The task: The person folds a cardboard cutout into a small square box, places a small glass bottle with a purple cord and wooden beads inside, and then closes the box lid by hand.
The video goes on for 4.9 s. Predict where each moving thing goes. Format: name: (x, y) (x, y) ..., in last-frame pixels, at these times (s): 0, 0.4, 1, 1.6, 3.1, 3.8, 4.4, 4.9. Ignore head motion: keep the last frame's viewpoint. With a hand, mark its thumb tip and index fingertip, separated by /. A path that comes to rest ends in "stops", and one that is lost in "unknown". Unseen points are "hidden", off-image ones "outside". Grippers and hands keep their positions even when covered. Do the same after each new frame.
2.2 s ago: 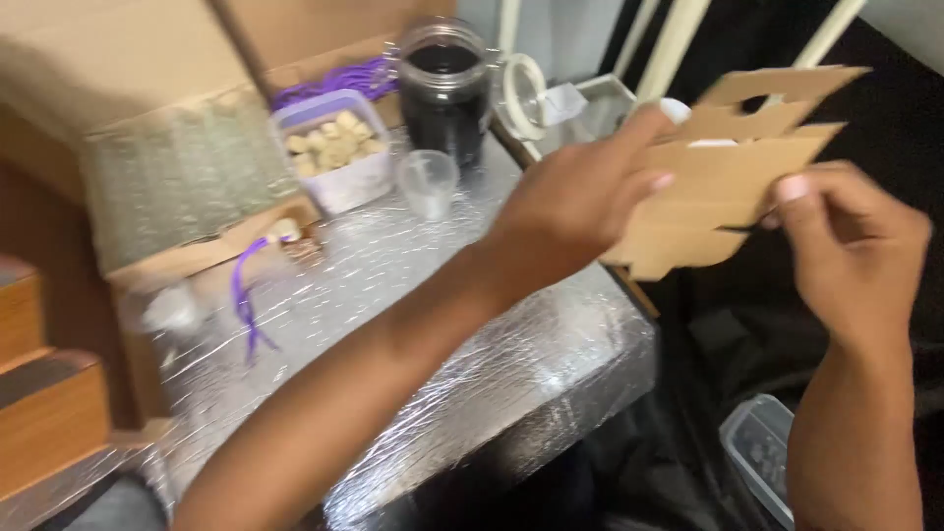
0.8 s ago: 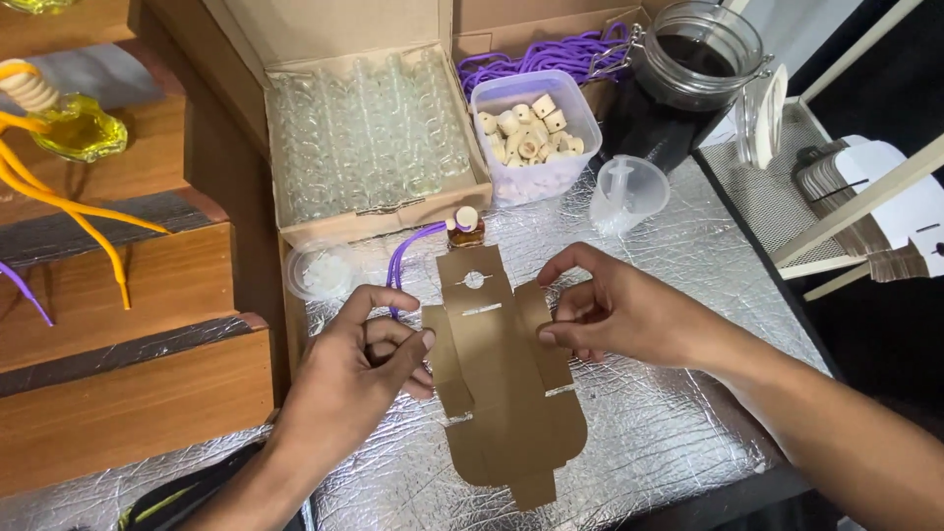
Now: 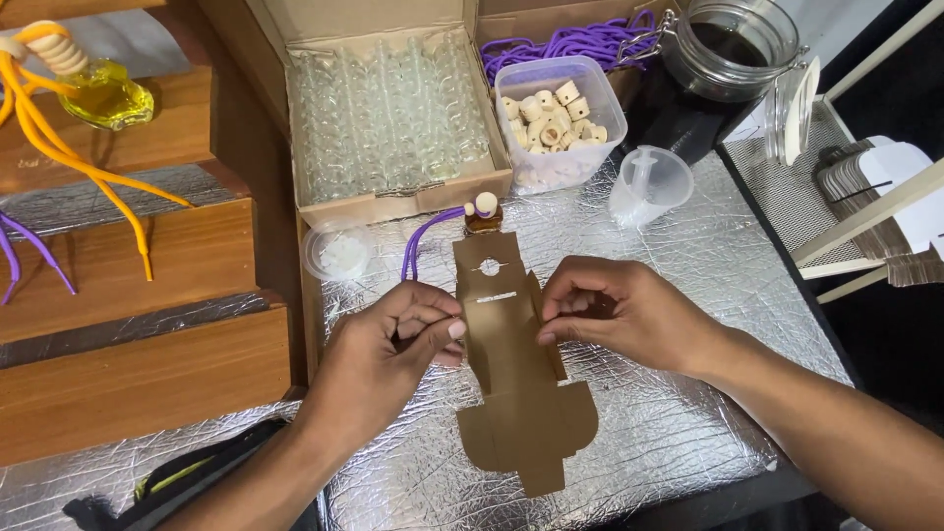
left hand: (456, 333)/(460, 318) (470, 359)/(474, 322) (482, 368)/(478, 349) (480, 371)/(478, 348) (486, 368)/(473, 332) (489, 366)/(463, 276) (489, 358)/(462, 278) (487, 357)/(463, 285)
right hand: (546, 344)/(547, 326) (545, 349)/(539, 334) (544, 345)/(542, 329) (569, 366)/(550, 358) (548, 360)/(545, 345) (553, 355)/(527, 269) (541, 351)/(522, 273) (537, 348)/(524, 279)

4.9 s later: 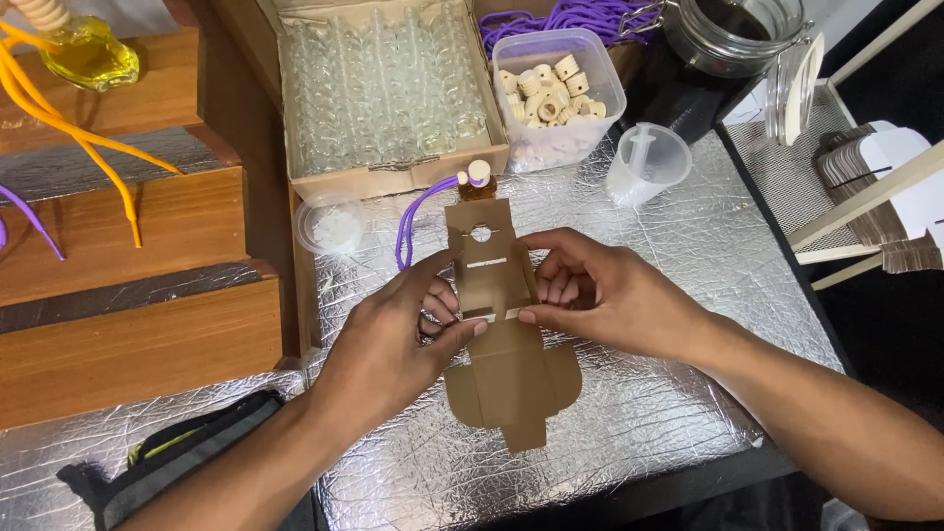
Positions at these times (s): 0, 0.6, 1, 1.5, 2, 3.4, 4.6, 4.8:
small folding cardboard box: (500, 327) (504, 342) (503, 342) (503, 339) (503, 343) (500, 348) (511, 350) (509, 350)
left hand: (479, 331)/(457, 260) (482, 353)/(468, 265) (483, 350)/(474, 262) (476, 345)/(465, 257) (476, 346)/(458, 273) (479, 347)/(455, 254) (480, 362)/(466, 272) (483, 360)/(470, 262)
right hand: (529, 323)/(517, 255) (544, 347)/(525, 267) (542, 348)/(525, 265) (539, 346)/(525, 268) (537, 341)/(530, 266) (539, 330)/(520, 255) (545, 323)/(522, 256) (542, 332)/(511, 278)

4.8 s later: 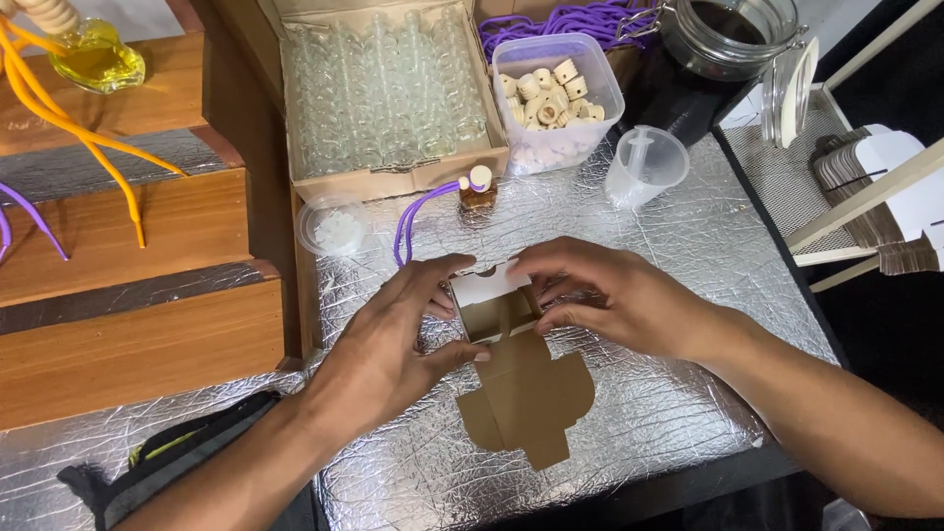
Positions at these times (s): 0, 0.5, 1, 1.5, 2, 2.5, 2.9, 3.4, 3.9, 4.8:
small folding cardboard box: (510, 351) (515, 359) (512, 362) (511, 362) (523, 352) (539, 336) (511, 327) (510, 325) (509, 326) (506, 299)
left hand: (485, 361)/(472, 264) (486, 361)/(490, 304) (483, 367)/(486, 286) (485, 364)/(451, 278) (464, 333)/(455, 279) (490, 391)/(489, 285) (496, 384)/(483, 286) (494, 384)/(483, 285) (492, 383)/(478, 284) (494, 366)/(464, 269)
right hand: (544, 332)/(513, 279) (579, 324)/(489, 301) (565, 322)/(472, 305) (545, 332)/(466, 311) (547, 330)/(468, 264) (540, 330)/(509, 312) (519, 341)/(491, 314) (518, 373)/(496, 357) (508, 386)/(479, 310) (517, 352)/(483, 315)

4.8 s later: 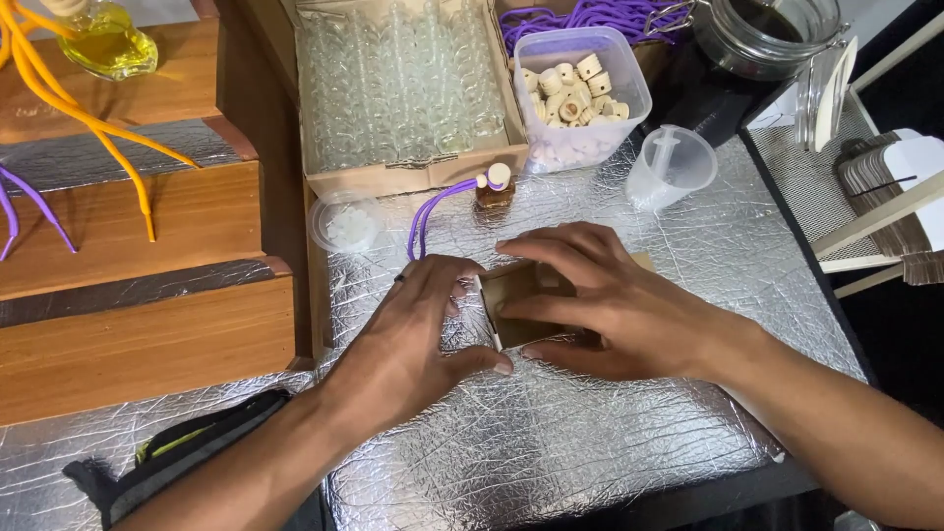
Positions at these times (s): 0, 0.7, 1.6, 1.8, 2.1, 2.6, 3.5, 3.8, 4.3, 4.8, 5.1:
small folding cardboard box: (524, 302) (524, 309) (534, 312) (536, 324) (536, 324) (542, 321) (524, 292) (522, 296) (510, 291) (500, 283) (500, 272)
left hand: (510, 371)/(481, 270) (508, 374)/(487, 276) (512, 406)/(473, 361) (517, 432)/(479, 356) (518, 434)/(505, 336) (524, 424)/(508, 335) (504, 371)/(494, 285) (508, 372)/(459, 289) (505, 359)/(444, 252) (492, 345)/(439, 251) (489, 348)/(451, 249)
right hand: (534, 358)/(501, 318) (519, 365)/(506, 348) (582, 356)/(575, 311) (593, 385)/(563, 328) (588, 381)/(592, 324) (579, 379)/(579, 257) (568, 319)/(566, 206) (566, 316)/(559, 213) (563, 303)/(553, 220) (550, 334)/(549, 212) (550, 314)/(557, 208)

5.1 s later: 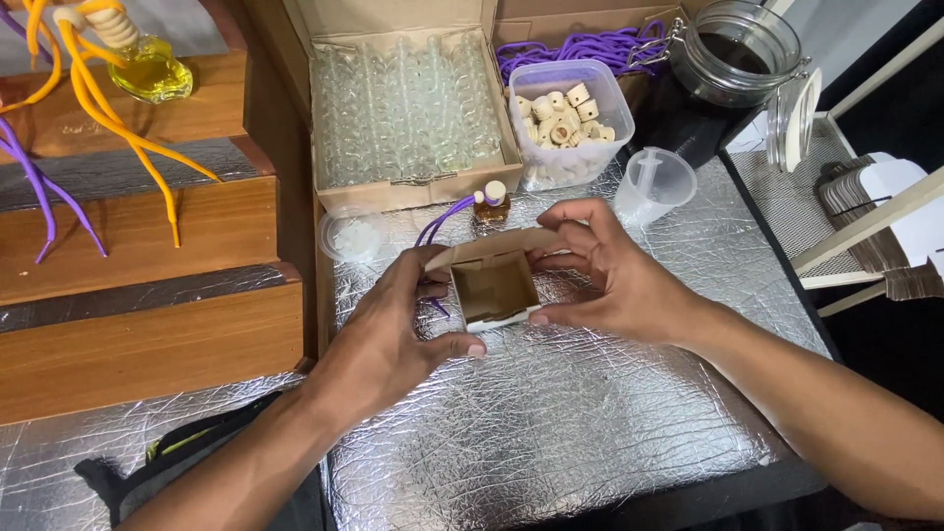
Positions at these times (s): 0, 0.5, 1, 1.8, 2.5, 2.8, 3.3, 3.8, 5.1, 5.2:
left hand: (484, 351)/(449, 258) (468, 334)/(454, 262) (474, 336)/(450, 258) (475, 348)/(456, 270) (477, 347)/(455, 267) (475, 349)/(459, 270) (475, 348)/(453, 268) (472, 346)/(453, 264) (481, 345)/(452, 262) (480, 347)/(450, 264)
right hand: (541, 319)/(546, 221) (539, 325)/(542, 226) (529, 319)/(541, 284) (522, 308)/(533, 285) (543, 273)/(528, 249) (540, 276)/(532, 267) (547, 287)/(534, 272) (542, 334)/(520, 256) (532, 335)/(525, 310) (532, 331)/(526, 313)

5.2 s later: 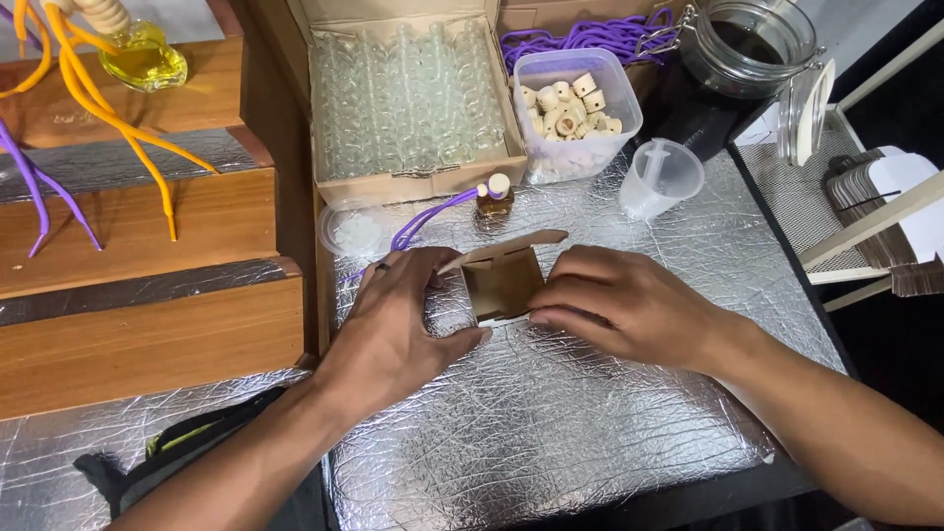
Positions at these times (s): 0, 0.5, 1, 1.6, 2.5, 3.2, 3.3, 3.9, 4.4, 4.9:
small amber glass bottle with purple cord: (494, 196) (494, 196) (494, 196) (494, 196) (501, 192) (623, 149) (635, 136) (517, 261) (507, 290) (502, 299)
left hand: (486, 342)/(455, 258) (485, 345)/(458, 256) (483, 342)/(457, 258) (474, 349)/(456, 258) (480, 341)/(487, 252) (479, 344)/(478, 251) (480, 344)/(478, 251) (487, 344)/(491, 259) (486, 343)/(486, 257) (485, 343)/(502, 297)
right hand: (539, 327)/(533, 309) (534, 335)/(531, 310) (512, 335)/(517, 318) (594, 214)/(574, 192) (565, 194)/(492, 184) (642, 169)/(641, 130) (656, 153)/(662, 92) (546, 276)/(536, 241) (528, 304)/(521, 274) (528, 305)/(525, 271)

